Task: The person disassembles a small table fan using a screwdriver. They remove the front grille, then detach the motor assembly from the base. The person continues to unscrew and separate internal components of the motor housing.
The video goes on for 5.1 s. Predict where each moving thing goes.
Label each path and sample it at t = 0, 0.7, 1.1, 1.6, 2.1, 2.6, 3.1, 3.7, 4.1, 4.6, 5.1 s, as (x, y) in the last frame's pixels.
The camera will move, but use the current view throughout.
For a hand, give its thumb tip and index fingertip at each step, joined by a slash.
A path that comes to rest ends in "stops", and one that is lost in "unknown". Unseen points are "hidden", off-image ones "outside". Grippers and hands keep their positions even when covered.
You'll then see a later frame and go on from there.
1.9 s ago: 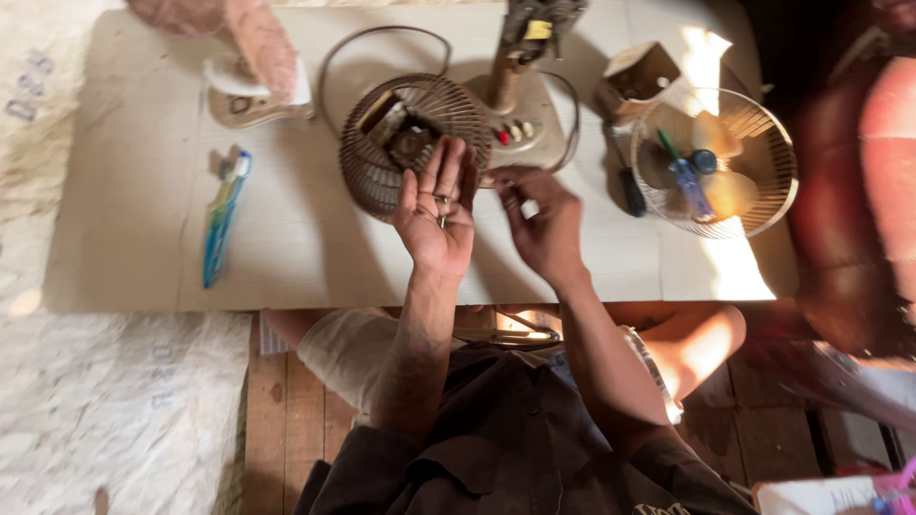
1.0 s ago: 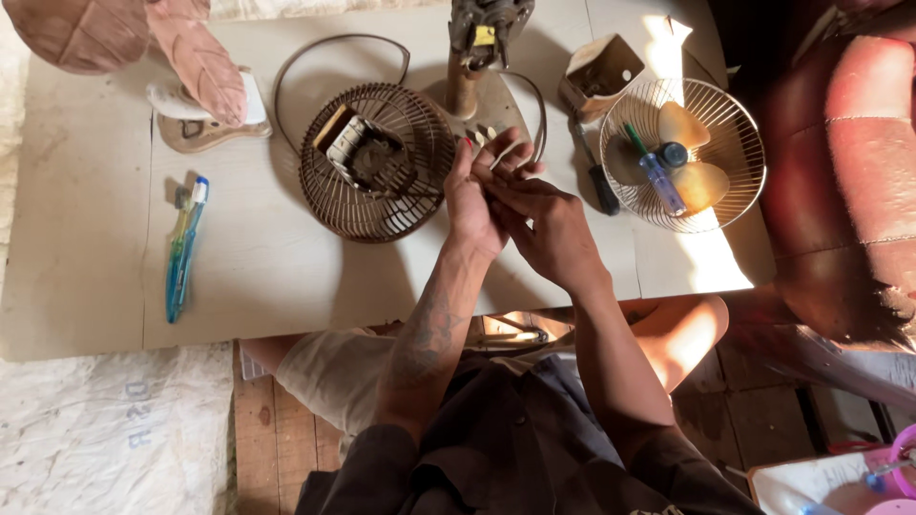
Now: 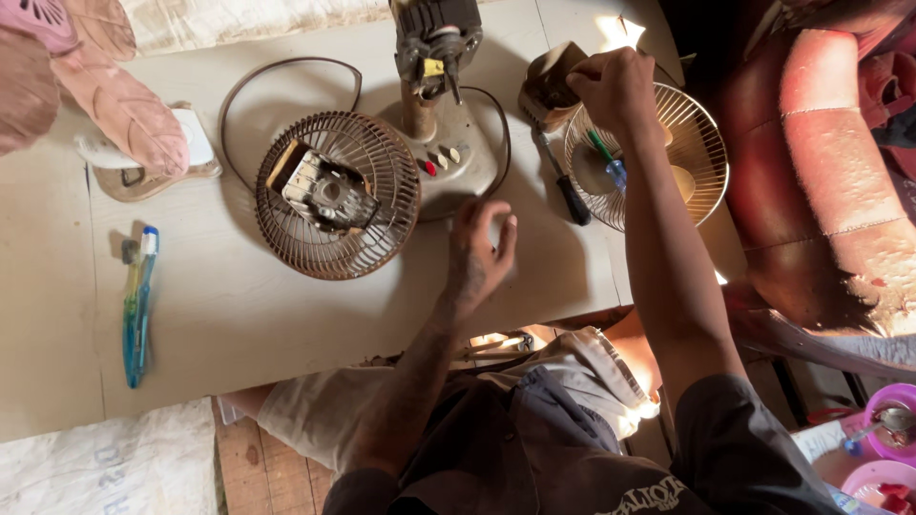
table fan stand with exposed motor: (428, 100) (428, 100) (427, 115) (426, 114) (441, 99) (436, 103) (436, 104) (438, 107) (450, 119) (465, 142) (470, 159)
dark wire fan grille with plastic housing: (338, 195) (338, 195) (328, 206) (292, 222) (295, 211) stops
left hand: (512, 222)/(504, 210) (486, 226)/(478, 220) (380, 247)/(373, 247) (379, 214)/(370, 205) (432, 95)/(391, 56) (434, 102)/(392, 68) (435, 103)/(394, 70) (436, 109)/(399, 77) (456, 145)/(419, 113) (494, 196)/(435, 127) (497, 216)/(440, 151)
right hand: (574, 76)/(574, 67) (491, 78)/(498, 64) (474, 70)/(476, 52) (468, 67)/(475, 46) (477, 72)/(486, 59) (475, 67)/(486, 65) (473, 69)/(474, 65) (473, 72)/(472, 77) (508, 112)/(509, 113) (525, 173)/(527, 168) (541, 183)/(519, 184)

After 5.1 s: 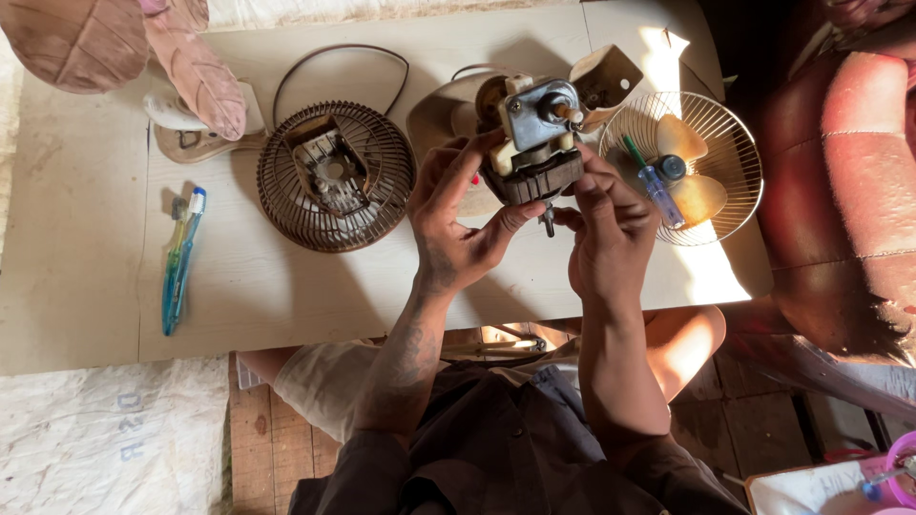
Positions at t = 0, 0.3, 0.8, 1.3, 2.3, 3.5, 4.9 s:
table fan stand with exposed motor: (512, 150) (513, 143) (512, 144) (516, 132) (519, 124) (516, 117) (517, 124)
left hand: (543, 206)/(494, 134) (540, 200)/(496, 124) (533, 197)/(495, 118) (531, 164)/(493, 88) (529, 153)/(493, 83) stops
right hand: (589, 178)/(565, 177) (585, 175)/(571, 182) (570, 195)/(563, 195) (560, 193)/(527, 205) (564, 184)/(527, 205) (544, 192)/(532, 180) (562, 181)/(536, 209)

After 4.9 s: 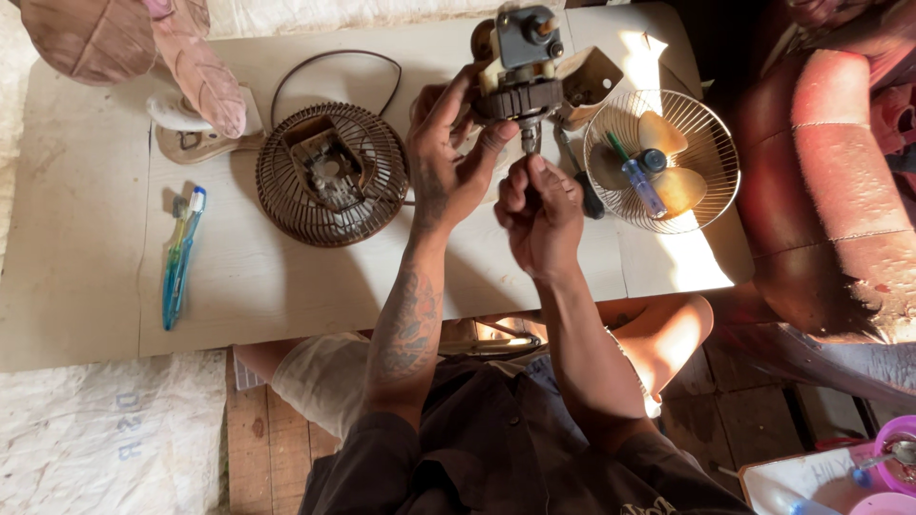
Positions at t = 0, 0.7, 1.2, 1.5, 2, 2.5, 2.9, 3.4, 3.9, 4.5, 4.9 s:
table fan stand with exposed motor: (504, 106) (501, 91) (480, 100) (475, 85) (468, 95) stops
black-handled screwdriver: (580, 175) (580, 175) (580, 175) (580, 175) (568, 158) (549, 179) (568, 169) (515, 175) (500, 156) stops
left hand: (517, 128)/(479, 67) (510, 108)/(478, 51) (477, 56)/(467, 24) (467, 101)/(436, 63) (484, 183)/(472, 146) (499, 168)/(485, 139) (498, 167)/(486, 153) (500, 110)/(404, 18) (520, 66)/outside (519, 71)/outside (518, 73)/outside
right hand: (547, 158)/(524, 185) (536, 137)/(508, 151) (549, 184)/(562, 167) (556, 195)/(577, 164) (551, 194)/(589, 172) (559, 202)/(571, 203) (572, 197)/(583, 187) (533, 220)/(524, 198) (530, 209)/(521, 178) (533, 204)/(522, 171) (537, 203)/(525, 171)

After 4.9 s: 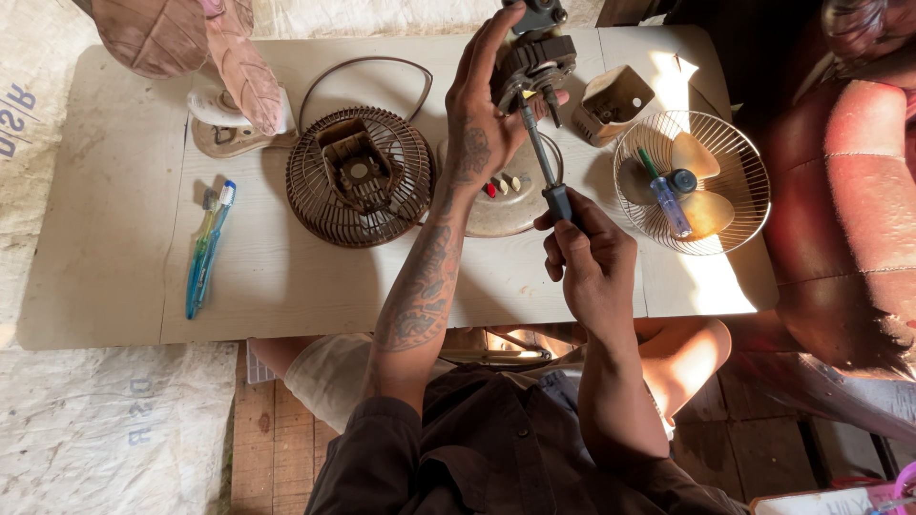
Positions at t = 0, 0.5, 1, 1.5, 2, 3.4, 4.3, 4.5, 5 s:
table fan stand with exposed motor: (510, 114) (509, 114) (509, 113) (513, 112) (506, 111) (523, 115) stops
black-handled screwdriver: (550, 182) (546, 184) (552, 182) (557, 177) (535, 175) (522, 193) (505, 181) (500, 179) (508, 180)
left hand: (554, 94)/(516, 18) (565, 102)/(516, 16) (557, 97)/(509, 19) (560, 98)/(513, 16) (481, 102)/(489, 131) (516, 135)/(519, 124) (503, 120)/(522, 108) (515, 113)/(522, 122) (524, 129)/(527, 120)
right hand: (567, 222)/(556, 190) (570, 214)/(537, 193) (548, 199)/(568, 166) (553, 198)/(566, 166) (532, 206)/(543, 175) (542, 212)/(486, 213) (506, 209)/(480, 203) (509, 205)/(480, 198) (516, 196)/(497, 207)

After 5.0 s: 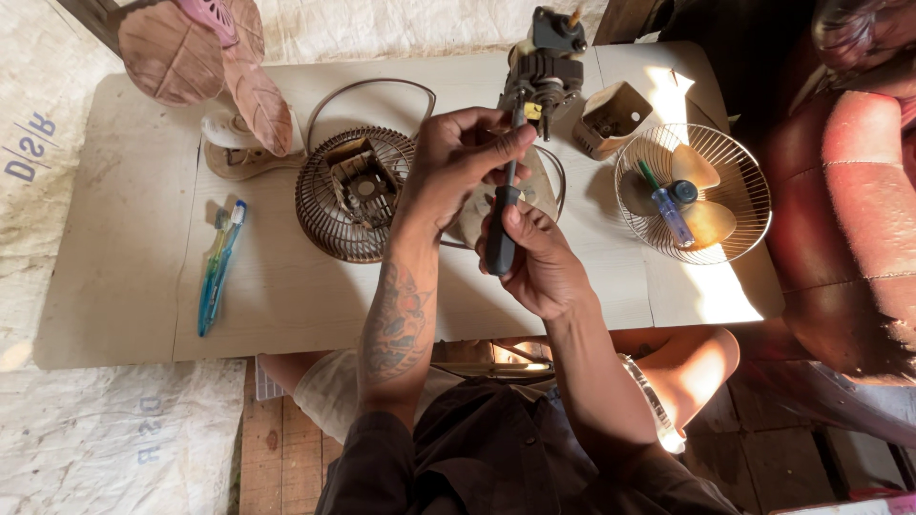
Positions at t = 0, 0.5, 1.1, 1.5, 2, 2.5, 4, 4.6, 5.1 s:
table fan stand with exposed motor: (524, 123) (520, 119) (522, 126) (519, 126) (516, 123) (519, 121) (510, 124) (508, 117) (502, 117)
black-handled screwdriver: (507, 190) (503, 188) (502, 197) (505, 193) (499, 192) (506, 190) (517, 182) (560, 165) (614, 126)
left hand: (521, 141)/(524, 133) (509, 124)/(526, 118) (515, 134)/(509, 91) (512, 128)/(509, 87) (517, 134)/(502, 82) (518, 128)/(507, 83) (525, 134)/(500, 69) (522, 109)/(494, 93) (530, 113)/(493, 113)
right hand: (515, 206)/(496, 217) (523, 213)/(488, 204) (521, 218)/(472, 210) (500, 207)/(490, 217) (499, 220)/(494, 213) (515, 225)/(493, 211) (528, 196)/(503, 191) (570, 180)/(561, 168) (634, 134)/(657, 127)

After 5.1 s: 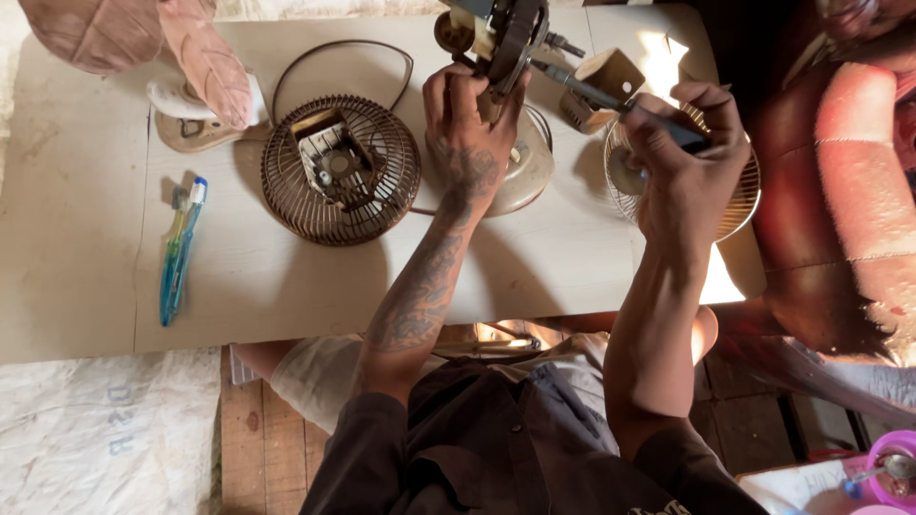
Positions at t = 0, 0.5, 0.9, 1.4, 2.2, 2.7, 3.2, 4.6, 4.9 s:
black-handled screwdriver: (623, 106) (604, 124) (597, 144) (608, 152) (614, 147) (605, 149) (609, 144) (637, 152) (606, 81)
left hand: (526, 87)/(485, 87) (529, 66)/(547, 26) (524, 60)/(540, 34) (526, 84)/(540, 55) (525, 76)/(539, 59) (525, 77)/(544, 61) (519, 77)/(540, 59) (523, 74)/(521, 75) (515, 79)/(516, 53)
right hand: (645, 116)/(670, 108) (624, 138)/(618, 123) (634, 142)/(595, 172) (631, 151)/(609, 161) (631, 157)/(626, 149) (629, 156)/(604, 168) (645, 138)/(612, 147) (593, 163)/(601, 152) (550, 93)/(536, 94)

